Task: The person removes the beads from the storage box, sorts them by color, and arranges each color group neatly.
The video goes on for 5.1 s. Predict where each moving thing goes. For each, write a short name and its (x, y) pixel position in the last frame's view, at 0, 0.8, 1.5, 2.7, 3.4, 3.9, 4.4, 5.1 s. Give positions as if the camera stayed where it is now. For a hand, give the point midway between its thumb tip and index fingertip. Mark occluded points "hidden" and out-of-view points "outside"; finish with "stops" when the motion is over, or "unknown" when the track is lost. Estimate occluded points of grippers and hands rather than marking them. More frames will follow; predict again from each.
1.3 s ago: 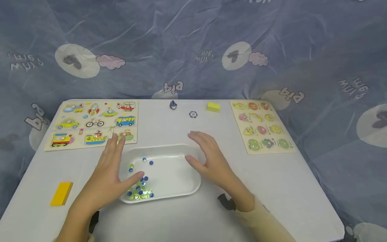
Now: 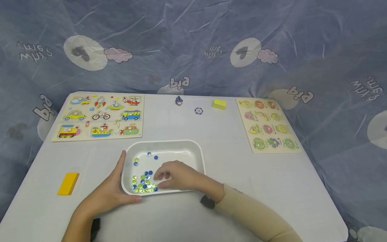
blue glass bead: (155, 190) (155, 190) (154, 189) (176, 154) (206, 148) (206, 151) stops
right hand: (161, 185) (161, 190) (157, 192) (179, 156) (210, 148) (209, 152) (209, 152) (203, 150)

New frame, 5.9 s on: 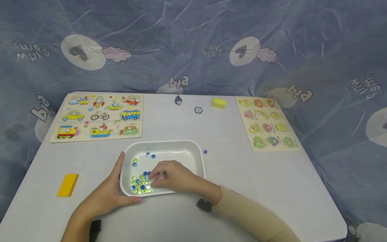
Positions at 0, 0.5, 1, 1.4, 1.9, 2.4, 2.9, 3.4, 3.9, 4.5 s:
green glass bead: (148, 187) (148, 187) (148, 189) (149, 188) (149, 188) (161, 163) (203, 145) (205, 157) (206, 161) (205, 162)
right hand: (154, 184) (152, 189) (153, 191) (155, 191) (155, 190) (164, 166) (204, 147) (210, 157) (210, 162) (205, 152)

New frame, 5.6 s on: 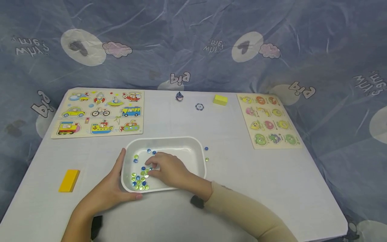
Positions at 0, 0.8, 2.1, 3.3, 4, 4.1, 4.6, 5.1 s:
blue glass bead: (151, 169) (152, 168) (175, 148) (212, 147) stops
right hand: (151, 171) (154, 171) (178, 151) (216, 148) (216, 144) (213, 143) (170, 169) (150, 186)

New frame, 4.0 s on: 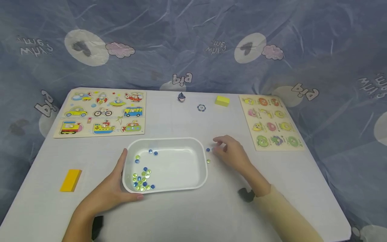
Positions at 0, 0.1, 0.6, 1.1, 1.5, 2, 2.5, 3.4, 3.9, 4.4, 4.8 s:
blue glass bead: (152, 186) (152, 186) (152, 186) (153, 186) (153, 187) (154, 187) (156, 187) (208, 134) (219, 144) (219, 148) (219, 150)
right hand: (217, 146) (215, 144) (171, 170) (151, 187) (151, 189) (158, 190) (159, 189) (211, 135) (223, 145) (223, 149) (225, 142)

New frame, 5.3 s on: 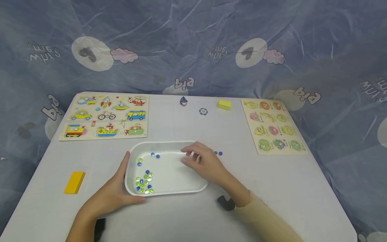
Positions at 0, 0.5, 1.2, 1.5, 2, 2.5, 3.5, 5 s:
green glass bead: (151, 174) (151, 174) (151, 174) (152, 173) (151, 171) (174, 151) (214, 161) (214, 162)
right hand: (186, 157) (157, 173) (155, 175) (155, 175) (153, 173) (178, 153) (218, 163) (158, 184)

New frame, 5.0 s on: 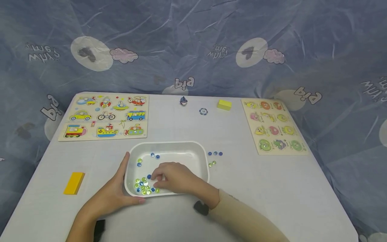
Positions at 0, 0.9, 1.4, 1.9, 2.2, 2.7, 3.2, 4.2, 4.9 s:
blue glass bead: (153, 190) (153, 190) (153, 190) (150, 186) (153, 172) (200, 141) (226, 147) (224, 153) (225, 153)
right hand: (157, 184) (155, 189) (156, 193) (154, 188) (157, 174) (204, 142) (230, 148) (229, 149) (169, 168)

